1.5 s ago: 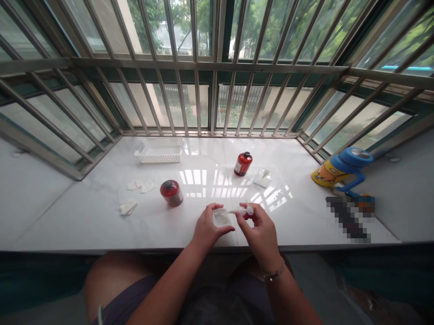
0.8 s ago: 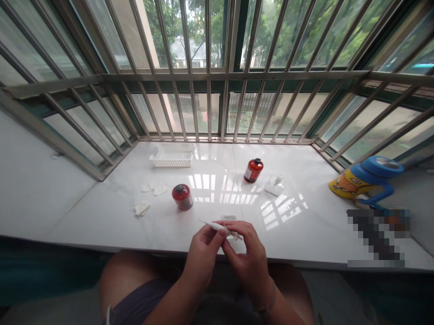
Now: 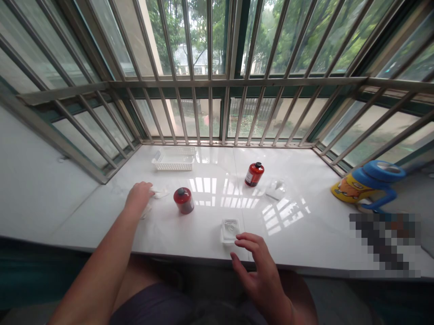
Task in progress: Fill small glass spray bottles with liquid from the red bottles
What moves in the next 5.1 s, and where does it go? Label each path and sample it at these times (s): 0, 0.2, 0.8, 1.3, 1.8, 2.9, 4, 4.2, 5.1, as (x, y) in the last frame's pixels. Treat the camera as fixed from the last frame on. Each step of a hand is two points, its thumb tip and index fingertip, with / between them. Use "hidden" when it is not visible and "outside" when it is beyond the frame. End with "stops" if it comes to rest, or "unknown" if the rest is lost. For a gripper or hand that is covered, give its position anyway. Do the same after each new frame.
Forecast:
clear square container: (229, 231) (229, 231) (230, 230) (232, 215) (233, 210) stops
red bottle: (184, 200) (184, 200) (196, 205) (207, 227) (228, 239) (229, 240) (229, 239) (228, 238) hidden
black bottle cap: (181, 192) (181, 192) (194, 197) (204, 223) (229, 236) (229, 236) (232, 237) (230, 235) hidden
left hand: (154, 192)/(154, 189) (158, 190)/(157, 184) (201, 204)/(199, 192) (213, 231)/(210, 216) (233, 237)/(234, 229) (239, 248)/(231, 232) (236, 244)/(226, 221) (236, 242)/(226, 220) (233, 234)/(235, 218)
right hand: (238, 254)/(236, 245) (241, 253)/(238, 245) (232, 242)/(228, 226) (233, 222)/(227, 209) (219, 238)/(221, 222) (229, 240)/(224, 223) (221, 243)/(220, 222) (217, 241)/(215, 228) (210, 235)/(209, 240)

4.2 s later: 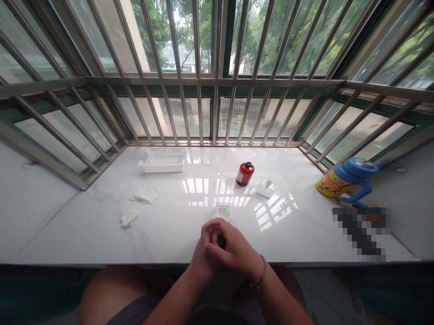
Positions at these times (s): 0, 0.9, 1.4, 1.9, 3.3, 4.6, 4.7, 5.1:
clear square container: (224, 212) (224, 212) (224, 212) (224, 212) (224, 212) (224, 212) (226, 213) (232, 222)
black bottle cap: (221, 241) hidden hidden hidden hidden (265, 213) stops
left hand: (228, 246)/(217, 224) (225, 237)/(226, 221) unknown
right hand: (208, 247)/(206, 233) (200, 242)/(200, 247) (198, 262)/(203, 261) (208, 259)/(217, 257) (222, 242)/(219, 242) (223, 223)/(228, 201) (222, 222)/(227, 203) (227, 228)/(236, 213)

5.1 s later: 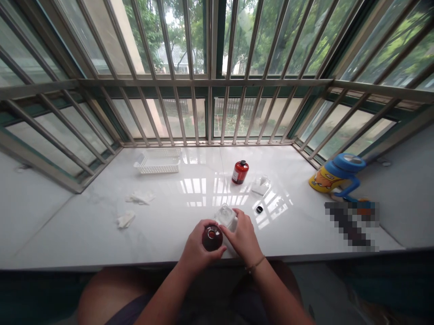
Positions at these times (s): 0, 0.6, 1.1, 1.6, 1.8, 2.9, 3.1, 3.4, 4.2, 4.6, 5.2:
clear square container: (226, 218) (225, 217) (223, 219) (227, 224) (228, 223) (223, 225) (222, 225) (221, 226) stops
red bottle: (212, 237) (203, 230) (200, 230) (203, 230) (204, 231) stops
left hand: (221, 247)/(215, 225) (213, 235)/(203, 218) (211, 242)/(203, 219) (214, 242)/(199, 218) (215, 243)/(204, 217) (215, 243)/(210, 219) stops
right hand: (222, 225)/(232, 210) (221, 231)/(227, 205) (218, 230)/(228, 206) (221, 233)/(234, 210) (223, 234)/(234, 209) (237, 237)/(221, 209) (238, 237)/(221, 210) (238, 235)/(219, 210) (236, 233)/(218, 209) stops

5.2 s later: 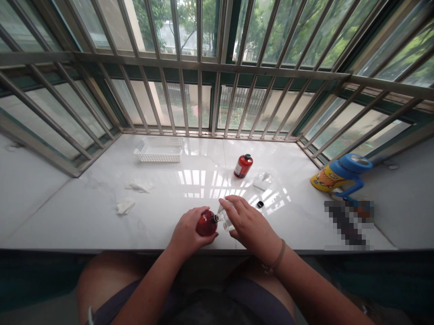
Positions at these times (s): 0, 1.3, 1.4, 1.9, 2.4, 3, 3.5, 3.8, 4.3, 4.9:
right hand: (236, 225)/(219, 201) (235, 224)/(216, 201) (236, 224)/(217, 201) (236, 222)/(218, 200) (235, 220)/(217, 200) (231, 218)/(216, 200) stops

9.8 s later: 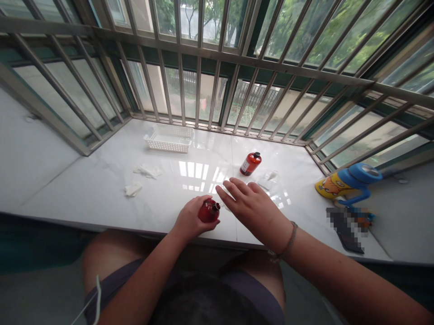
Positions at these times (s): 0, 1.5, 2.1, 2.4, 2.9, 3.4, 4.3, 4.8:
right hand: (232, 201)/(218, 189) (228, 199)/(214, 188) (227, 198)/(212, 187) (227, 198)/(211, 188) (228, 197)/(211, 187) (227, 196)/(208, 187) (218, 194)/(205, 190) (230, 210)/(216, 186)

